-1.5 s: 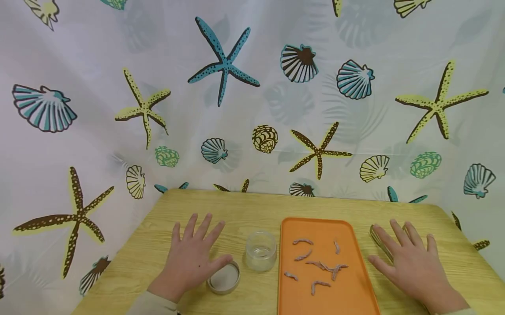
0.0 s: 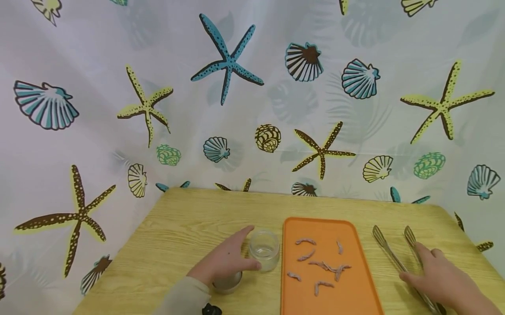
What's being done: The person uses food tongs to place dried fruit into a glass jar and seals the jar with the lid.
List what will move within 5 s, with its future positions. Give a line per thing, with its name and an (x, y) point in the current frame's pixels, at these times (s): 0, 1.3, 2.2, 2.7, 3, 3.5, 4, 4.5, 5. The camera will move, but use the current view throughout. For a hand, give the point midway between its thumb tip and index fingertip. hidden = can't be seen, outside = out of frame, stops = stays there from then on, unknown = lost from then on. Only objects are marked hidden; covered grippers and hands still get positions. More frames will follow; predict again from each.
metal food tongs: (409, 262) (405, 239) (347, 225) (341, 238) (342, 242) (343, 244) (342, 246) (339, 246) (336, 239)
dried fruit strip: (305, 241) (305, 241) (305, 241) (305, 241) (305, 241) (305, 241) (300, 243) (299, 243) (296, 232)
right hand: (376, 251) (389, 245) (335, 228) (331, 238) (331, 241) (332, 242) (330, 244) (329, 243) (327, 238)

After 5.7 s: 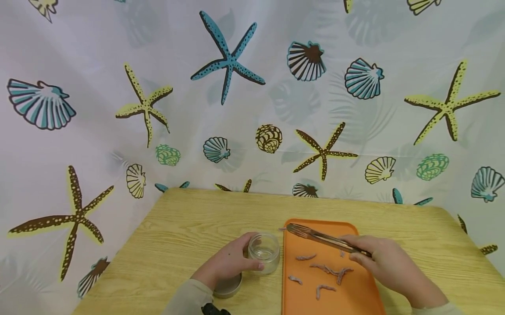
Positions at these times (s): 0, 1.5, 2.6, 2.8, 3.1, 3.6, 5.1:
metal food tongs: (330, 241) (309, 245) (351, 233) (360, 237) (368, 244) (374, 257) (364, 254)
dried fruit strip: (286, 229) (264, 252) stops
dried fruit strip: (342, 253) (342, 253) (342, 253) (342, 253) (342, 253) (342, 253) (334, 246)
right hand: (322, 238) (304, 243) (338, 232) (345, 235) (355, 244) (359, 254) (349, 250)

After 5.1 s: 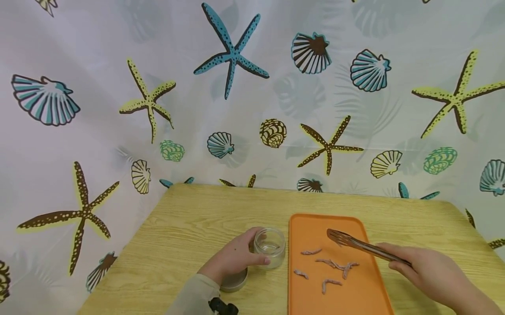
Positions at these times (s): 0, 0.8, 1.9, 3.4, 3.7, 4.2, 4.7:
metal food tongs: (369, 249) (335, 236) (309, 235) (348, 248) (349, 250) (348, 254) (348, 254)
dried fruit strip: (339, 241) (304, 229) (277, 231) hidden hidden hidden hidden
right hand: (355, 245) (326, 234) (303, 232) (336, 241) (337, 243) (336, 247) (336, 248)

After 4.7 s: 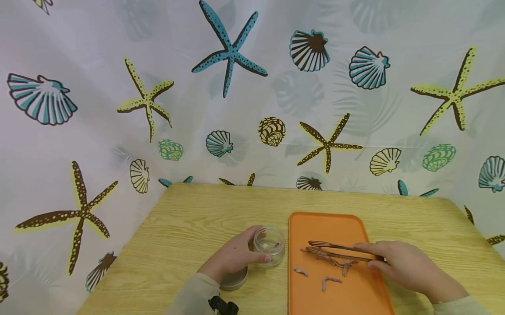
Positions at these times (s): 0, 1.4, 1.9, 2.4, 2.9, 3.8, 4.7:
metal food tongs: (347, 252) (347, 247) (347, 251) (345, 246) (334, 240) (314, 237) (334, 249)
dried fruit strip: (308, 249) (308, 249) (305, 247) (302, 238) (289, 231) (271, 232) hidden
right hand: (335, 246) (336, 242) (335, 245) (334, 242) (325, 237) (306, 234) (324, 244)

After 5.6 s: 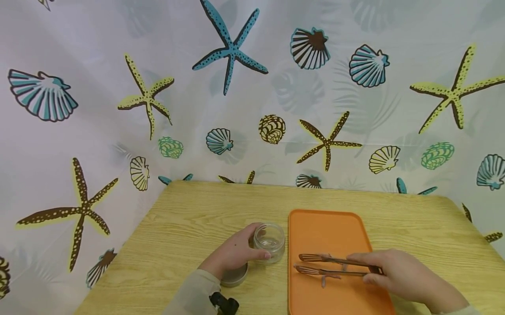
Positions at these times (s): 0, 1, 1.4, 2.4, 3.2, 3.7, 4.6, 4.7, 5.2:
metal food tongs: (340, 267) (341, 257) (340, 253) (314, 237) (331, 240) (347, 251) (358, 256) stops
dried fruit strip: (301, 267) (304, 253) (303, 247) (278, 232) hidden hidden hidden hidden hidden
right hand: (330, 257) (331, 251) (330, 247) (308, 233) (320, 235) (336, 247) (347, 251) stops

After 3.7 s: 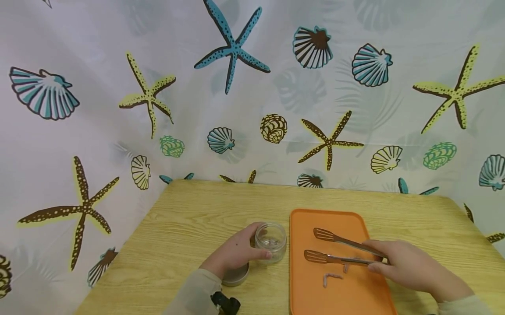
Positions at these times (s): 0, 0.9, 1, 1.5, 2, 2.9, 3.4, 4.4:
metal food tongs: (349, 251) (360, 256) (361, 256) (359, 254) (355, 248) (324, 232) (315, 231) (338, 229)
dried fruit strip: (325, 255) (325, 255) (325, 255) (324, 253) (320, 247) (289, 230) (280, 229) hidden
right hand: (338, 247) (348, 251) (349, 250) (349, 249) (345, 244) (318, 230) (310, 228) (327, 227)

